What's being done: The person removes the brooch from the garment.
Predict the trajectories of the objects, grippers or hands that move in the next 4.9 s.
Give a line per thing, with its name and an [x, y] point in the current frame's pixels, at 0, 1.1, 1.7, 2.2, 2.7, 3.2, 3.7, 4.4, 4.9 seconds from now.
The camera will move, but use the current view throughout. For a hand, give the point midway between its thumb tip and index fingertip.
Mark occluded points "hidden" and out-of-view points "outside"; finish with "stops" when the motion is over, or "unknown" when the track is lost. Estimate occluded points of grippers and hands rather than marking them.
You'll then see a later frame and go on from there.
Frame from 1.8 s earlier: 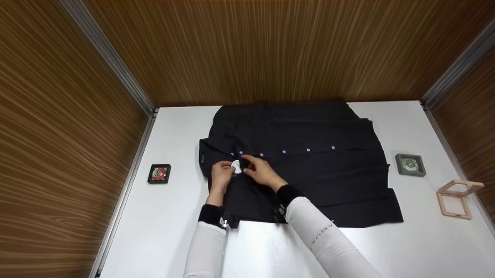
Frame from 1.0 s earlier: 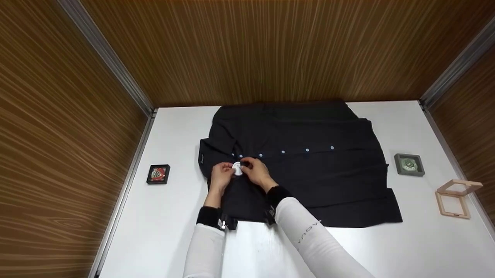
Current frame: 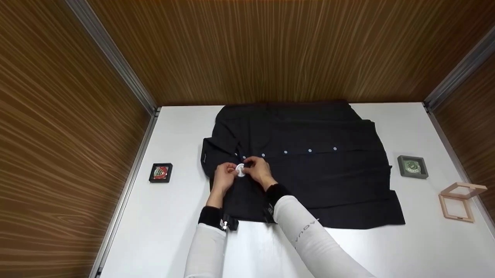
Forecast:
round purple and yellow brooch with white back: [241, 170] [238, 169] [238, 172] [238, 173] [234, 177] [225, 178] [225, 178] [233, 165] [241, 164]
left hand: [242, 168] [240, 166] [240, 167] [241, 168] [235, 172] [225, 172] [225, 172] [232, 160] [241, 158]
right hand: [248, 164] [249, 163] [251, 164] [251, 164] [252, 164] [253, 165] [257, 163] [261, 160] [260, 160]

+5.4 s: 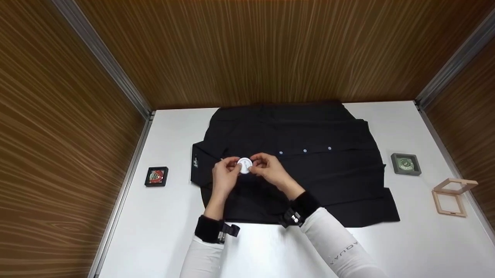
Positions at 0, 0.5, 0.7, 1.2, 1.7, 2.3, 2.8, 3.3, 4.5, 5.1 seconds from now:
round purple and yellow brooch with white back: [244, 165] [247, 167] [247, 167] [248, 167] [249, 167] [250, 168] [250, 168] [253, 168] [260, 169] [280, 171]
left hand: [244, 160] [246, 161] [247, 161] [248, 161] [249, 161] [249, 163] [250, 165] [252, 165] [261, 171] [273, 178]
right hand: [254, 163] [255, 164] [255, 164] [256, 164] [256, 164] [256, 164] [258, 165] [262, 159] [269, 166] [289, 168]

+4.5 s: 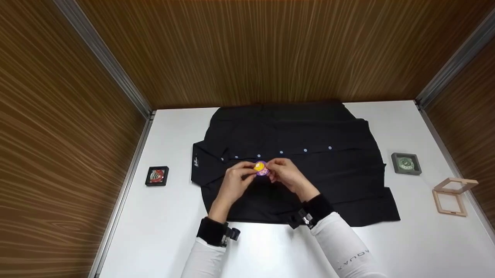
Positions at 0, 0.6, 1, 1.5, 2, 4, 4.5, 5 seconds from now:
round purple and yellow brooch with white back: [261, 168] [281, 170] [311, 170] [343, 172] [379, 177] hidden [444, 193] [442, 190]
peach hinged display case: [452, 197] [452, 197] [452, 197] [452, 197] [452, 197] hidden [446, 188] [447, 189]
left hand: [261, 171] [273, 177] [262, 177] [247, 179] [240, 181] stops
right hand: [270, 165] [289, 167] [320, 167] [352, 171] [388, 176] unknown

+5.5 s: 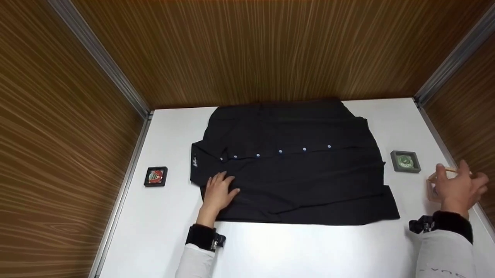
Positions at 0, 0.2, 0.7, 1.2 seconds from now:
right hand: [459, 163] [451, 164] [453, 176] [445, 189]

